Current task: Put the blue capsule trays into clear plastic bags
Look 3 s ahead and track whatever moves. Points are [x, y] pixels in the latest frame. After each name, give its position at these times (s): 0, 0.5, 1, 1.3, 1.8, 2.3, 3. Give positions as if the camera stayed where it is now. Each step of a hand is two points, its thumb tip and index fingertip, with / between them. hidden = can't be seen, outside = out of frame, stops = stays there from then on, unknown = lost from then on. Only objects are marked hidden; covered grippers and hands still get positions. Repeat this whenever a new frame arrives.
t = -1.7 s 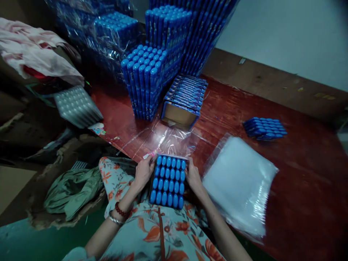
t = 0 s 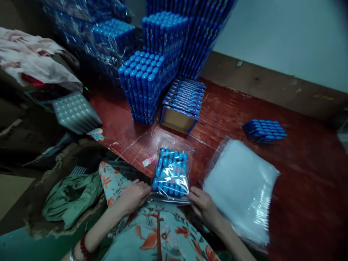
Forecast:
box of blue capsules: [171, 173] [176, 150] [174, 153] [173, 156] [173, 156] [173, 154] [170, 144]
clear plastic bag: [172, 171] [181, 146] [177, 141] [174, 141] [172, 145] [174, 142] [174, 147]
thin clear peel-off strip: hidden hidden hidden hidden [177, 119] [221, 124] hidden
left hand: [150, 191]/[146, 196] [154, 129]/[153, 134] [157, 123]/[163, 122] [159, 115]/[167, 115] [163, 124]/[170, 127] [154, 114]/[164, 120] [170, 171]/[178, 168]
right hand: [190, 197]/[188, 204] [221, 133]/[214, 134] [222, 113]/[221, 113] [205, 121]/[207, 107] [190, 98]/[184, 97] [223, 189]/[214, 171] [198, 143]/[193, 132]

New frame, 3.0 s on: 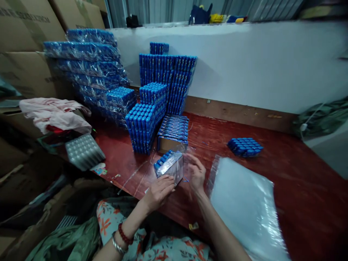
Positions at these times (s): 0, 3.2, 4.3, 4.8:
box of blue capsules: [169, 166] hidden [103, 81] [119, 84]
clear plastic bag: [172, 167] hidden [104, 82] [119, 85]

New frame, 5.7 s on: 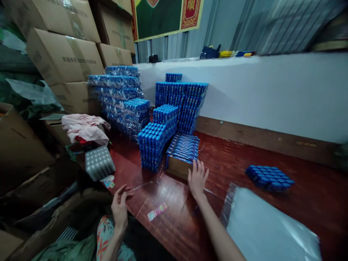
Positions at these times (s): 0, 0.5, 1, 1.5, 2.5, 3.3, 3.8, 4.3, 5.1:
blue cardboard display box: [180, 167] [179, 211] [171, 198] [169, 198] [167, 220] [166, 220] [172, 235] stops
tray of blue capsules: [152, 133] [152, 133] [152, 135] [165, 169] [169, 205] [170, 205] [174, 225] stops
clear plastic bag: hidden hidden hidden hidden hidden [265, 259] [265, 259] [266, 257] outside
left hand: [126, 190]/[125, 186] [138, 168]/[125, 157] [160, 143]/[136, 133] [175, 183]/[141, 170] [167, 229]/[167, 222] [124, 252]/[124, 256] unknown
right hand: [191, 172]/[192, 163] [200, 201]/[198, 201] [183, 207]/[185, 200] [171, 191]/[180, 178] [178, 248]/[178, 241] [153, 199]/[155, 188] [188, 217]/[182, 207] [242, 240]/[241, 250] [234, 258]/outside

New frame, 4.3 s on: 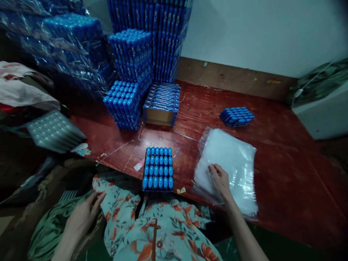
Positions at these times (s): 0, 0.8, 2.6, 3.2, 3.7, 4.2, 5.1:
clear plastic bag: [227, 170] [200, 204] [142, 234] [138, 241] [131, 247] [133, 242] [145, 232]
thin clear peel-off strip: [114, 150] [114, 150] [114, 150] [96, 162] [96, 169] [119, 154] [122, 151]
left hand: [102, 195]/[103, 196] [187, 197]/[188, 206] [141, 248]/[144, 255] [142, 250]/[138, 260] [139, 253]/outside [137, 244]/[138, 257] [148, 238]/[149, 249]
right hand: [210, 164]/[208, 169] [208, 183]/[203, 190] unknown

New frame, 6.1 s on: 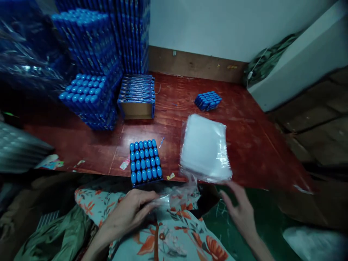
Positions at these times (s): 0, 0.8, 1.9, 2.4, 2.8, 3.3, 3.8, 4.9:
blue cardboard display box: [146, 170] [146, 170] [146, 170] [146, 170] [146, 170] [153, 182] [151, 181] [151, 177]
tray of blue capsules: [145, 162] [145, 162] [145, 162] [145, 162] [145, 162] [153, 180] [150, 179] [150, 174]
clear plastic bag: [175, 197] [159, 203] [122, 195] [105, 85] [140, 121] [146, 134] [143, 138] [149, 162]
left hand: [160, 203]/[157, 212] [130, 218]/[128, 227] unknown
right hand: [225, 191]/[222, 170] [167, 172]/[163, 160] [146, 170]/[135, 173] [159, 73]/[161, 71] [154, 135]/[155, 140] [163, 147]/[161, 149] unknown

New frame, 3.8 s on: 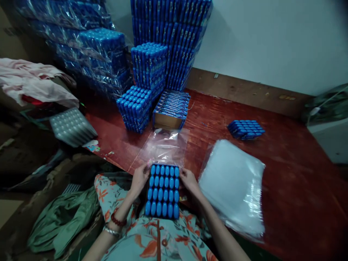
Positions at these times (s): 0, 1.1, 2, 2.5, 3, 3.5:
blue cardboard display box: [163, 194] [165, 187] [163, 178] [158, 170] [154, 174] [144, 171]
tray of blue capsules: [163, 191] [165, 184] [164, 167] [164, 147] [156, 146] [153, 146]
clear plastic bag: [166, 149] [166, 174] [171, 172] [169, 142] [168, 144] [167, 141]
thin clear peel-off strip: hidden hidden hidden hidden [182, 118] [279, 141]
left hand: [152, 168]/[152, 168] [142, 210]/[146, 214] [143, 160]/[145, 164] [149, 117]/[152, 119] [154, 117]/[158, 117] [143, 118]/[148, 123]

